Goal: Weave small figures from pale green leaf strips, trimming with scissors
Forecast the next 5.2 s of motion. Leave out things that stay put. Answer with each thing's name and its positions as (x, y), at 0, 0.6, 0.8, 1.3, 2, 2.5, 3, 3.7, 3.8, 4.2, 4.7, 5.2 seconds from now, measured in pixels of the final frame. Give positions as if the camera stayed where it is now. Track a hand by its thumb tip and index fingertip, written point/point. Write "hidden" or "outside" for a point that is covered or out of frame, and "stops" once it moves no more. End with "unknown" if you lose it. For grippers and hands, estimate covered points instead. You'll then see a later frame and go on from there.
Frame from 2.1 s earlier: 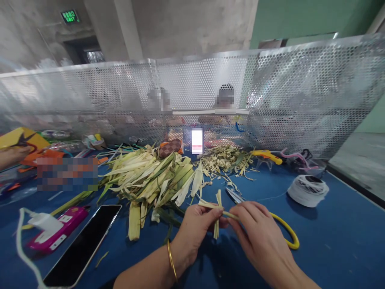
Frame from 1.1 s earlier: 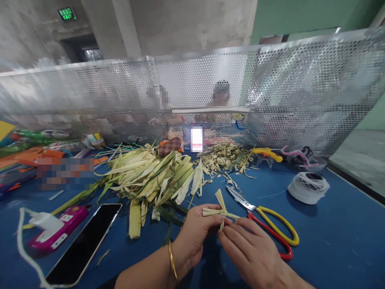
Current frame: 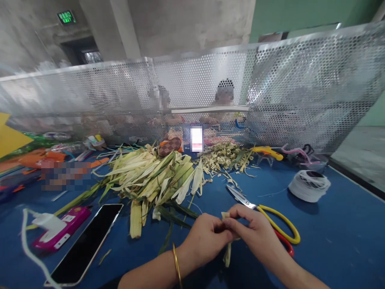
cross-shaped woven leaf figure: (228, 235) (222, 213) (222, 210) (228, 222) (230, 214) (217, 208) (215, 206) (225, 206) (227, 206) (231, 211) (229, 214) (224, 223)
left hand: (241, 231)/(225, 245) (223, 200)/(229, 222) (229, 206)/(226, 215) (236, 213)/(229, 230) (231, 211)/(233, 220) (228, 212)/(219, 204) (221, 209)/(219, 201) (225, 207)/(225, 205) (224, 207)/(225, 203) (229, 208)/(229, 216) (229, 204)/(228, 215) (234, 215)/(228, 220)
right hand: (225, 217)/(227, 225) (241, 201)/(239, 210) (225, 219)/(229, 234) (235, 216)/(234, 226) (244, 195)/(239, 200) (220, 225)/(227, 246) (233, 213)/(237, 227) (238, 201)/(230, 200) (232, 208)/(224, 208) (223, 217)/(226, 236) (226, 224)/(223, 230) (230, 215)/(234, 222)

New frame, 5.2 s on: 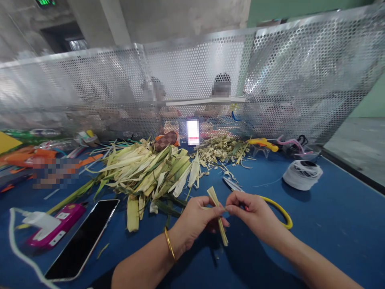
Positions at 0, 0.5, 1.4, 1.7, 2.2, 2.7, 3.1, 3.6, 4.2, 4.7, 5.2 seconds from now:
cross-shaped woven leaf figure: (218, 214) (228, 225) (219, 192) (221, 204) (220, 208) stops
tapered pale green leaf strip: hidden hidden hidden hidden (243, 154) (259, 147) (216, 201) (213, 199) (207, 197) (218, 196) (222, 200)
left hand: (229, 206)/(224, 211) (236, 222)/(235, 230) (218, 191)/(219, 192) (193, 177)/(198, 176) (211, 192)/(209, 184) (213, 194)/(212, 185) (216, 193)/(215, 196) (216, 194)/(210, 197) (218, 195)/(209, 199) (226, 201)/(220, 235) (228, 205)/(221, 210)
right hand: (226, 206)/(229, 212) (223, 208)/(228, 216) (227, 203)/(230, 217) (235, 201)/(241, 209) (242, 154)/(244, 156) (251, 148)/(250, 150) (212, 205)/(219, 211) (215, 204)/(223, 213) (216, 200)/(223, 208) (230, 191)/(235, 197) (221, 201)/(223, 202)

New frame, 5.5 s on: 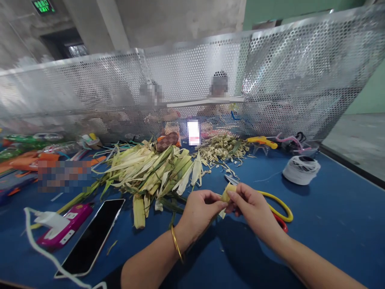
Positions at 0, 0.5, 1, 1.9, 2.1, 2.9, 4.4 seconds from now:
tapered pale green leaf strip: (227, 197) (221, 218) (221, 208) (220, 219) (218, 222) (218, 218) (233, 186)
left hand: (229, 205)/(225, 206) (233, 212)/(219, 208) (232, 206)/(217, 209) (236, 214)/(218, 209) (237, 215)/(223, 205) (236, 219)/(230, 217) (221, 193)/(202, 203)
right hand: (225, 191)/(233, 202) (224, 195)/(233, 202) (225, 194)/(233, 205) (221, 200)/(226, 208) (222, 199)/(222, 205) (225, 198)/(223, 203) (248, 175)/(245, 177)

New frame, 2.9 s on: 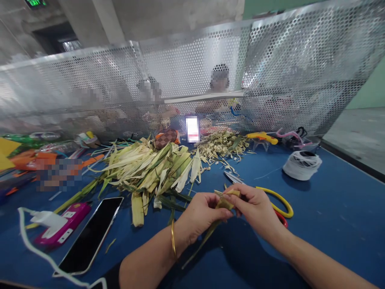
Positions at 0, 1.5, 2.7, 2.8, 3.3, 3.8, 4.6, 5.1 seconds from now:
tapered pale green leaf strip: (217, 215) (233, 182) (223, 163) (221, 161) (215, 161) (217, 163) (220, 166) (219, 171)
scissors with red and yellow handles: (265, 198) (265, 198) (254, 193) (252, 191) (258, 179) (258, 181) stops
left hand: (236, 216)/(229, 214) (220, 190)/(201, 200) (229, 169)/(223, 168) (226, 166)/(220, 167) (220, 159)/(215, 161) (221, 162)/(220, 162) (226, 165)/(222, 164) (231, 158)/(224, 158)
right hand: (224, 195)/(223, 200) (248, 171)/(245, 174) (272, 204)/(255, 188) (271, 203)/(252, 189) (250, 186)/(244, 172) (247, 187)/(241, 177) (247, 185)/(243, 180) (263, 187)/(259, 184)

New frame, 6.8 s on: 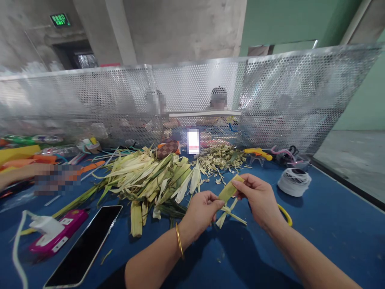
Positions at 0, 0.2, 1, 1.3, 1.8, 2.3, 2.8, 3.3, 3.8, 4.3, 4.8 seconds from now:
tapered pale green leaf strip: (227, 193) (227, 190) (228, 198) (227, 197) (225, 198) (223, 201) (228, 206) (210, 185) (214, 187) (213, 184) (211, 183)
left hand: (225, 201)/(219, 206) (223, 196)/(214, 205) (230, 204)/(226, 214) (230, 204)/(219, 208) (229, 204)/(220, 207) (225, 201)/(221, 207) (232, 214)/(231, 221) (219, 191)/(214, 195) (221, 193)/(215, 198) (220, 196)/(216, 197) (216, 190)/(213, 192)
right hand: (231, 180)/(233, 185) (236, 178)/(237, 182) (217, 197)/(225, 198) (219, 197)/(224, 199) (222, 192)/(231, 198) (223, 189)/(228, 198) (232, 179)/(233, 191) (226, 199)/(216, 197) (225, 209)/(212, 207) (222, 198)/(217, 200) (222, 198)/(215, 197)

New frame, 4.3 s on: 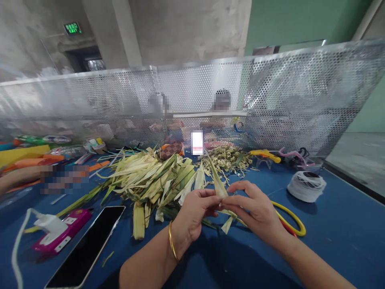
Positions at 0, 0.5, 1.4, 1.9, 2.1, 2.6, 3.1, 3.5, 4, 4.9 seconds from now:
tapered pale green leaf strip: (219, 186) (217, 185) (222, 188) (227, 184) (227, 185) (227, 186) (227, 185) (220, 185) (219, 188) (224, 185)
left hand: (227, 199)/(222, 200) (222, 192)/(219, 195) (225, 194)/(221, 197) (227, 198)/(226, 195) (227, 198)/(226, 194) (234, 201)/(228, 198) (227, 199)/(228, 199) (228, 199)/(222, 202) (228, 198)/(222, 205) (236, 203)/(229, 202)
right hand: (229, 202)/(223, 204) (228, 201)/(221, 200) (230, 201)/(224, 206) (227, 199)/(230, 205) (227, 199)/(231, 205) (230, 201)/(234, 206) (227, 202)/(232, 197) (229, 201)/(226, 208) (230, 200)/(223, 206) (232, 199)/(230, 201)

